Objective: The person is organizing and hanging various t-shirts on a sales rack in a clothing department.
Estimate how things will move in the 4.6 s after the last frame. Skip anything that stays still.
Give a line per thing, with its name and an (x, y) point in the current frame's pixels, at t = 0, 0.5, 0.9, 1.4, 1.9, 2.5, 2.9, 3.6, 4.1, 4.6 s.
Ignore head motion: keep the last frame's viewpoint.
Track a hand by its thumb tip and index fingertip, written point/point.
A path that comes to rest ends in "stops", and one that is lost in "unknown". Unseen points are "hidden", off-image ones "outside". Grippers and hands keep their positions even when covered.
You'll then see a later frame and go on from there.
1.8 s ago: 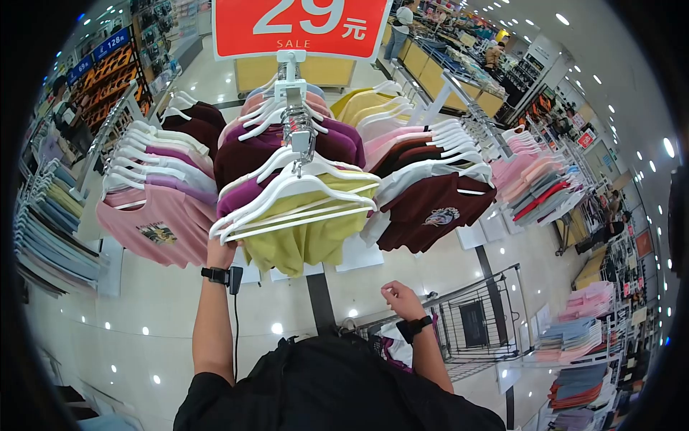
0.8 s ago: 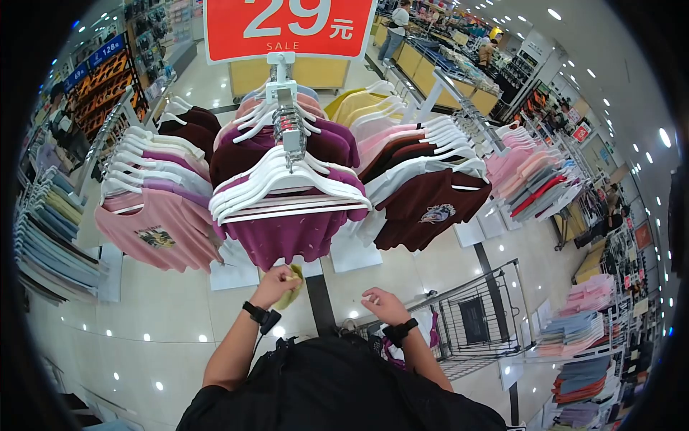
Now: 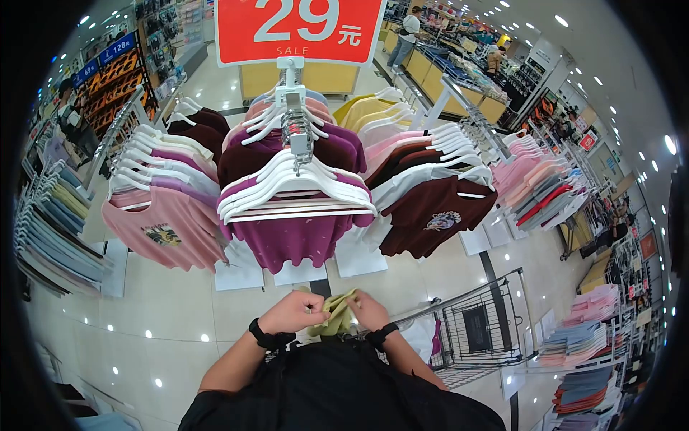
yellow-green t-shirt: (336, 312) (378, 257) (390, 313) (432, 329) (461, 342) (417, 334) (406, 341) stops
purple patterned t-shirt: (295, 239) (295, 239) (295, 239) (295, 239) (295, 239) (295, 239) (299, 236) (294, 240) (291, 249) (299, 253)
left hand: (327, 317)/(307, 316) (330, 306)/(316, 299) (313, 293)/(314, 285) (227, 215)/(231, 211) (253, 182)/(256, 175) (255, 189)/(257, 178) (238, 194)/(242, 183) (225, 211)/(232, 202) (228, 225)/(234, 215) (256, 242)/(261, 237)
right hand: (347, 303)/(354, 295) (364, 295)/(374, 263) (422, 284)/(421, 279) (466, 324)/(470, 325) (522, 342)/(525, 346) (423, 350)/(422, 352) (417, 333)/(418, 333) (418, 326)/(419, 325) (417, 322)/(418, 322) (413, 321)/(413, 320)

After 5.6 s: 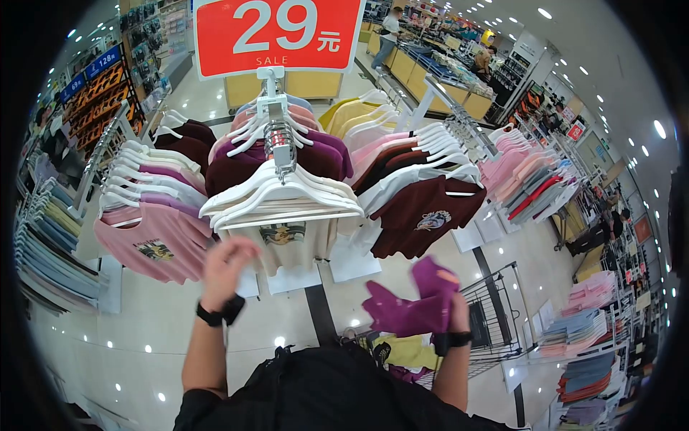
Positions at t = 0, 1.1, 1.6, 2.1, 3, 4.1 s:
purple patterned t-shirt: (416, 304) (401, 363) stops
cream graphic t-shirt: (283, 237) (283, 237) (288, 250) (275, 255) (302, 325) (306, 296)
left hand: (263, 264)/(269, 263) (238, 202)/(241, 195) (222, 207)/(228, 203) (230, 245)/(231, 238) (290, 302)/(301, 293) (247, 235)/(238, 212)
right hand: (438, 294)/(427, 295) (449, 331)/(450, 330) (425, 321)/(426, 319) (411, 315)/(413, 313) (324, 313)/(327, 308) (359, 288)/(354, 284)

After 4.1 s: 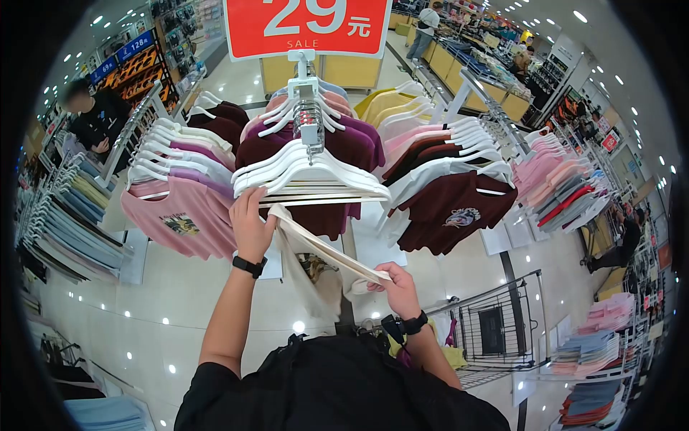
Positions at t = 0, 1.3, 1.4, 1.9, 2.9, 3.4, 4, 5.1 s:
cream graphic t-shirt: (315, 272) (343, 298) (346, 304) (341, 299) (343, 292) (352, 294) (321, 249) (313, 231)
white hanger: (312, 172) (350, 271) (358, 275) (375, 246) (361, 256) (368, 259) (318, 173) (309, 172)
left hand: (271, 212)/(263, 189) (292, 281)/(301, 265) (296, 282)/(305, 267) (279, 262)/(271, 251) (291, 260)/(288, 259) (305, 272)/(302, 264) (268, 206)/(265, 201) (244, 180)/(250, 178)
right hand: (379, 276)/(374, 272) (420, 267)/(413, 268) (410, 274)/(408, 279) (406, 270)/(403, 283) (398, 267)/(401, 280) (406, 264)/(409, 279) (424, 264)/(418, 265) (413, 278)/(409, 280)

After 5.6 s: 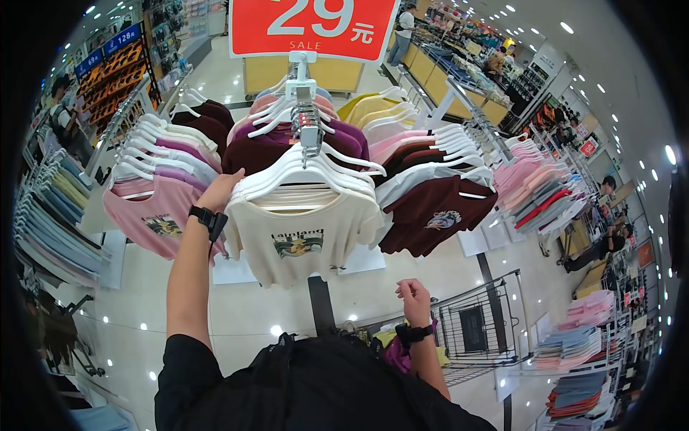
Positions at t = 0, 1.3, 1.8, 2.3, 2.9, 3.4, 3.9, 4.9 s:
purple patterned t-shirt: (398, 354) (398, 354) (398, 354) (412, 350) (401, 354) (413, 356) (437, 300) (375, 284)
white hanger: (312, 150) (236, 278) (273, 340) (280, 314) (293, 322) (349, 294) (404, 294) (378, 251)
left hand: (242, 169)/(252, 181) (231, 276)/(230, 271) (248, 343)/(247, 344) (245, 316)/(242, 316) (267, 329)/(261, 333) (306, 304)/(303, 304) (331, 303)/(333, 301) (362, 289)/(368, 274)
right hand: (403, 283)/(399, 284) (403, 289)/(398, 291) (412, 352)/(409, 353) (398, 356)/(399, 355) (417, 349)/(419, 352) (433, 358)/(437, 362) (461, 293)/(462, 291) (392, 251)/(382, 254)

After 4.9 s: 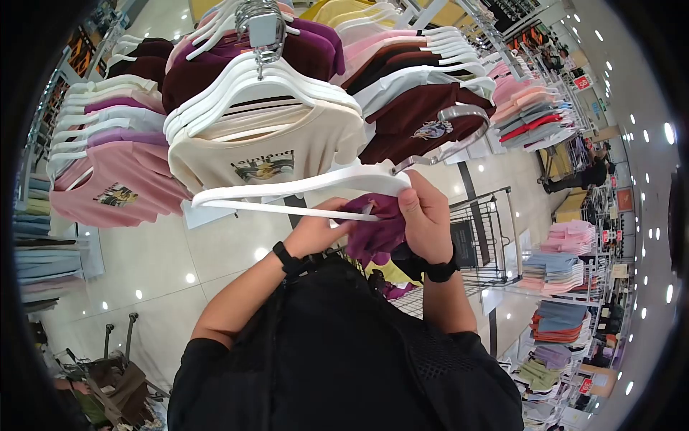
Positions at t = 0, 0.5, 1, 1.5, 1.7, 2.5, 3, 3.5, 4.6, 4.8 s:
purple patterned t-shirt: (375, 226) (332, 220) (289, 225) (295, 237) (296, 237) (364, 213) (341, 228) (328, 220) (272, 156) (273, 156)
white hanger: (371, 178) (357, 197) (344, 197) (359, 190) (365, 189) (433, 160) (410, 191) (363, 183) (261, 77) (263, 92)
left hand: (353, 224)/(358, 204) (248, 196)/(259, 190) (168, 226)/(185, 221) (195, 247)/(197, 255) (198, 241)/(199, 249) (289, 242)/(305, 233) (272, 238)/(260, 233) (270, 220)/(263, 213) (195, 140)/(193, 130) (201, 151)/(199, 148)
right hand: (400, 187)/(384, 189) (387, 198)/(378, 185) (369, 198)/(362, 197) (379, 190)/(367, 186) (385, 190)/(375, 192) (445, 173)/(426, 171) (421, 190)/(416, 187) (379, 187)/(374, 183) (341, 105)/(340, 101) (342, 119)/(344, 113)

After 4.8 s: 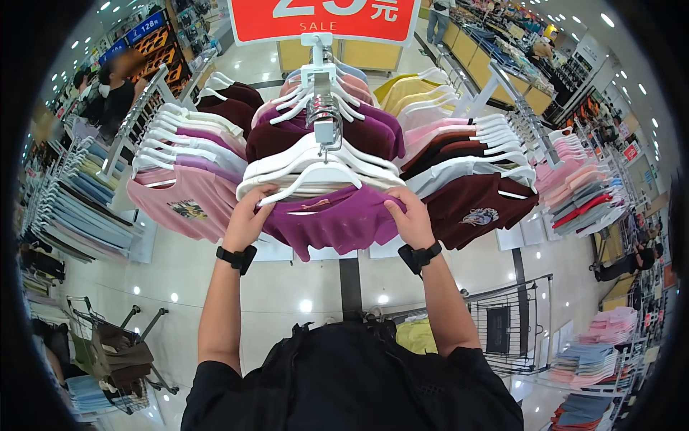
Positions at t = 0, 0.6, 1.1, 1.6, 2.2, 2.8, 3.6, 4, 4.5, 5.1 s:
white hanger: hidden hidden hidden (310, 140) (313, 140) (240, 224) (325, 314) (322, 310) (361, 294) (333, 289)
left hand: (272, 204)/(271, 201) (272, 204)/(267, 206) (258, 208)/(258, 199) (271, 161)/(274, 164) (257, 155)/(261, 150) (248, 192)/(247, 187) (308, 305)/(308, 299) (297, 313)/(291, 313) (329, 301)/(319, 303) (305, 295)/(296, 296)
right hand: (386, 203)/(389, 198) (390, 202)/(394, 195) (395, 208)/(398, 202) (419, 260)/(418, 259) (438, 289)/(436, 289) (428, 287)/(425, 287) (431, 326)/(431, 327) (427, 341)/(427, 342) (397, 340)/(398, 340) (399, 333)/(401, 333)

